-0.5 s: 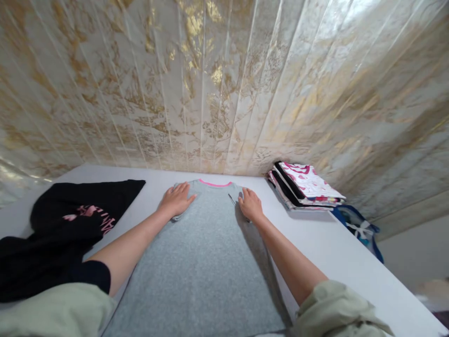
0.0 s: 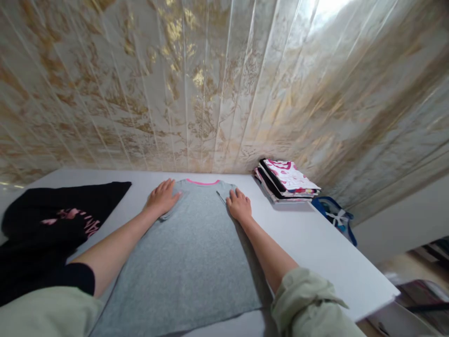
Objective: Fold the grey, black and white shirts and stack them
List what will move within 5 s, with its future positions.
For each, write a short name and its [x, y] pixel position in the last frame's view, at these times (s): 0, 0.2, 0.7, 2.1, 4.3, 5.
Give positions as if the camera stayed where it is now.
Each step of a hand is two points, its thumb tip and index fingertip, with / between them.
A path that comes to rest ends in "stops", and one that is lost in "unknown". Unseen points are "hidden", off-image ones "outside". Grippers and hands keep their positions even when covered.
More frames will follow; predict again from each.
left hand: [178, 193]/[173, 182] [164, 197]/[157, 188] [165, 194]/[164, 196] [214, 199]/[220, 198] [237, 191]/[239, 188] [245, 199]/[243, 190]
right hand: [227, 198]/[230, 191] [231, 199]/[233, 192] [238, 197]/[241, 199] [235, 197]/[233, 199] [256, 192]/[253, 193] [255, 188]/[252, 193]

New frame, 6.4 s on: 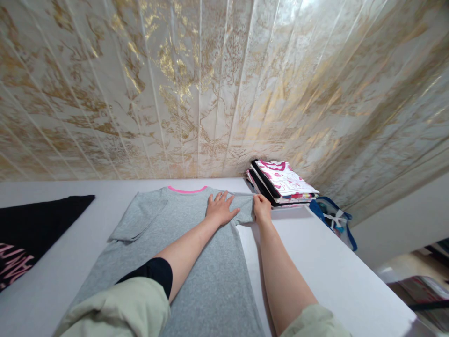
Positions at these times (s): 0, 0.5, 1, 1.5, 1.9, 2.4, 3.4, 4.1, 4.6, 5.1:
grey T-shirt with pink collar: [175, 253] [175, 253] [175, 255] [178, 257] [178, 252] [179, 255] [174, 265] stops
left hand: [239, 209]/[234, 197] [239, 205]/[234, 196] [227, 204]/[231, 197] [227, 213]/[229, 204] [230, 215]/[232, 204] [228, 218]/[233, 204] [158, 207]/[161, 198] [152, 206]/[156, 199] [161, 214]/[167, 202] [160, 214]/[163, 202]
right hand: [256, 195]/[252, 198] [248, 199]/[248, 191] [243, 195]/[243, 185] [233, 196]/[231, 183] [237, 199]/[231, 197] [220, 205]/[225, 197] [204, 217]/[210, 202] [202, 210]/[208, 198] stops

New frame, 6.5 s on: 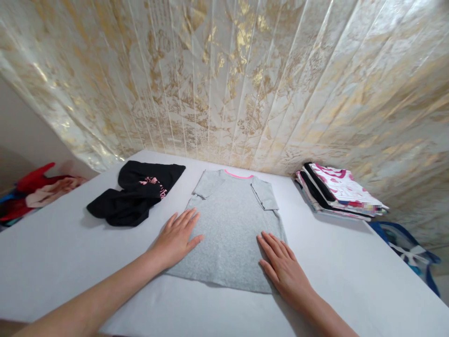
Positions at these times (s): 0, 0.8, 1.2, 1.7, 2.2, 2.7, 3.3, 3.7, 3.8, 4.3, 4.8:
left hand: [203, 233]/[200, 214] [202, 209]/[199, 197] [201, 211]/[199, 198] [189, 230]/[193, 215] [212, 303]/[227, 269] [212, 300]/[223, 282] [260, 251]/[265, 235] [257, 254]/[265, 235] [256, 254]/[264, 236] [256, 252]/[263, 235] [252, 206]/[256, 212]
right hand: [260, 259]/[257, 237] [267, 227]/[273, 215] [270, 224]/[274, 212] [280, 260]/[281, 239] [255, 272]/[254, 245] [284, 280]/[275, 259] [293, 242]/[288, 235] [278, 203]/[281, 207] [275, 202]/[279, 207] [273, 201]/[274, 204] [265, 191]/[265, 187]

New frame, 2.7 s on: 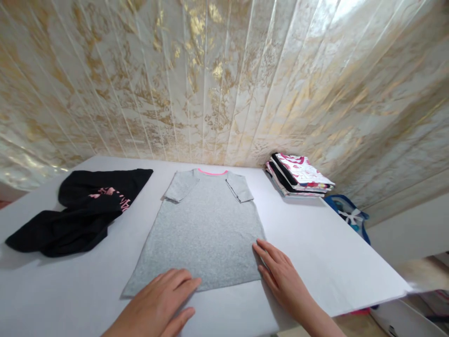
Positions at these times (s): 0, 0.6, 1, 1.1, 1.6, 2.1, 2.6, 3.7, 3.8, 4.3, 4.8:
grey T-shirt with pink collar: [206, 227] [206, 227] [204, 221] [204, 220] [201, 221] [201, 223] [197, 224] [195, 226] [195, 226] [197, 229] [197, 230]
left hand: [191, 308]/[201, 285] [237, 243]/[241, 227] [235, 247]/[241, 227] [234, 247]/[241, 227] [233, 245]/[240, 227] [225, 202]/[230, 207] [214, 192]/[219, 198] [211, 193]/[215, 195] [211, 192]/[215, 193] [217, 197]/[221, 197] [216, 195]/[219, 192]
right hand: [261, 264]/[252, 247] [266, 227]/[262, 222] [252, 194]/[254, 198] [249, 194]/[253, 197] [247, 193]/[249, 196] [238, 184]/[238, 180] [215, 190]/[217, 188] [238, 239]/[237, 235] [235, 249]/[230, 241] [228, 274]/[216, 257] [223, 275]/[212, 261]

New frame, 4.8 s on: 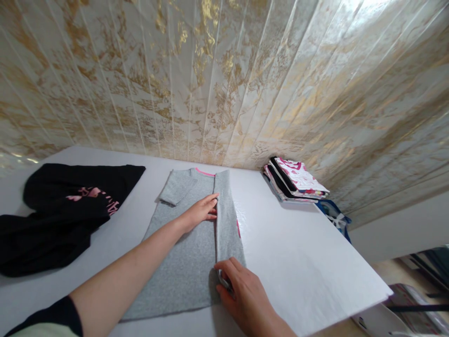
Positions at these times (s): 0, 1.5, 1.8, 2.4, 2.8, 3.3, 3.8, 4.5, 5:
left hand: [218, 201]/[220, 196] [214, 207]/[219, 201] [215, 208]/[221, 203] [213, 206]/[217, 197] [209, 203]/[213, 201] [199, 200]/[205, 197] [204, 204]/[209, 200] [172, 193]/[170, 191] [168, 199]/[166, 197]
right hand: [226, 290]/[214, 274] [218, 188]/[220, 182] [214, 179]/[218, 177] [216, 181]/[216, 177] [212, 185]/[218, 178] [218, 188]/[218, 184] [213, 217]/[212, 203] [205, 213]/[210, 198] [185, 196]/[185, 194]

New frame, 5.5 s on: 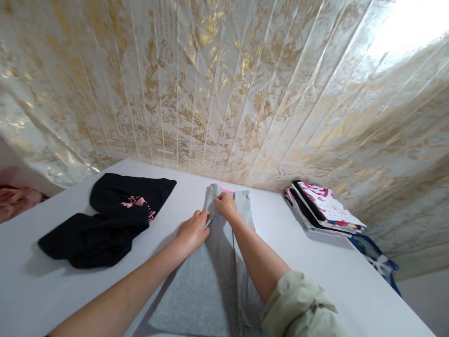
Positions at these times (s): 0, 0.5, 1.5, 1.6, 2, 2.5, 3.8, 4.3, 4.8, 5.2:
grey T-shirt with pink collar: [219, 255] [229, 253] [234, 253] stops
right hand: [218, 199]/[218, 201] [233, 205]/[232, 206] [233, 203]/[233, 206] [231, 205]/[233, 208] [232, 205]/[233, 207] [231, 206]/[232, 208] [231, 226]/[229, 213] [231, 227]/[230, 213] [232, 226]/[232, 211] [237, 223]/[239, 211]

